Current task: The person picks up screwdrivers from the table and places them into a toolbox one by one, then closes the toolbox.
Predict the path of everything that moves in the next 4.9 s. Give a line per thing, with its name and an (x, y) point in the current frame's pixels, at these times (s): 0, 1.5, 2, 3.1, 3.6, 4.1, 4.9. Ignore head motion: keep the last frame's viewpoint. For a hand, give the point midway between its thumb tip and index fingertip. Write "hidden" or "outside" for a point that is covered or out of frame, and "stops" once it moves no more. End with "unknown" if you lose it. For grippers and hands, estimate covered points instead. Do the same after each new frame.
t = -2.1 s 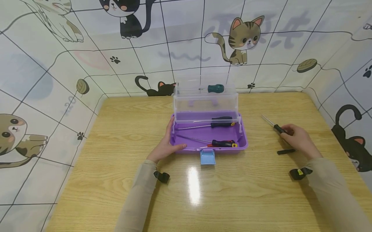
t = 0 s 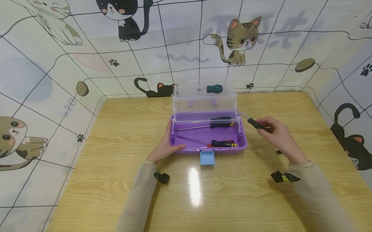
black-handled screwdriver with long shaft: (253, 122) (221, 112) (213, 109) (210, 114) stops
right hand: (259, 125) (230, 115) (221, 110) (222, 107) (234, 110) (244, 113) (256, 122)

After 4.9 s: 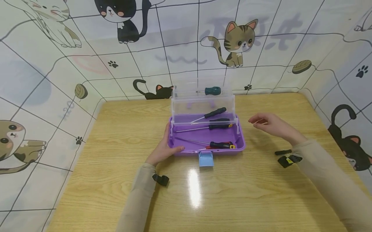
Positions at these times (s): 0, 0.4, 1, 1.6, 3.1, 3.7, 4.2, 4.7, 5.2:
small black screwdriver: (284, 152) (284, 152) (284, 152) (284, 152) (284, 150) (280, 145) (271, 138) (260, 129) (244, 121)
right hand: (254, 123) (264, 125) (273, 128) (281, 140) (283, 150) (280, 145) (270, 138) (259, 129) (244, 121)

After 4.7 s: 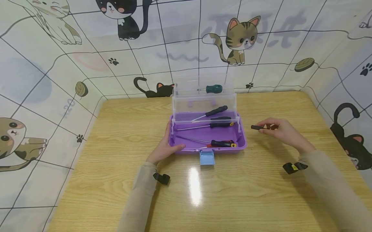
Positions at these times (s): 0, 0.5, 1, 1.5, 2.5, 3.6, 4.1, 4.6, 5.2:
small black screwdriver: (262, 128) (246, 119) (235, 115) (222, 111) (197, 111) stops
right hand: (261, 128) (246, 120) (234, 116) (221, 112) (202, 105) (233, 95) (244, 93) (244, 95) (239, 99)

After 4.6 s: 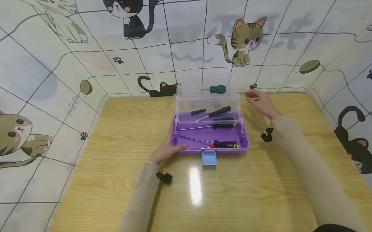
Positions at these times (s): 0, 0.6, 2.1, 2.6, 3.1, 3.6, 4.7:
right hand: (248, 96) (243, 100) (237, 100) (240, 96) (241, 95) (242, 93) (250, 89)

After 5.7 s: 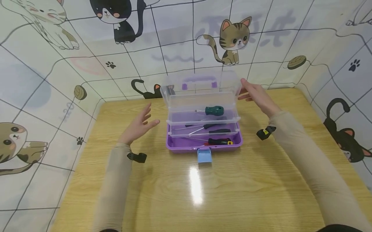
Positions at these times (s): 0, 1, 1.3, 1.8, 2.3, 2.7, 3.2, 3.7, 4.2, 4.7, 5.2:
left hand: (157, 111) (167, 95) (167, 96) (169, 107) (170, 119) (171, 125) (172, 130) (172, 125) (174, 118) stops
right hand: (242, 86) (245, 96) (246, 93) (240, 102) (240, 115) (239, 121) (238, 127) (237, 123) (235, 124) (222, 142) (217, 151)

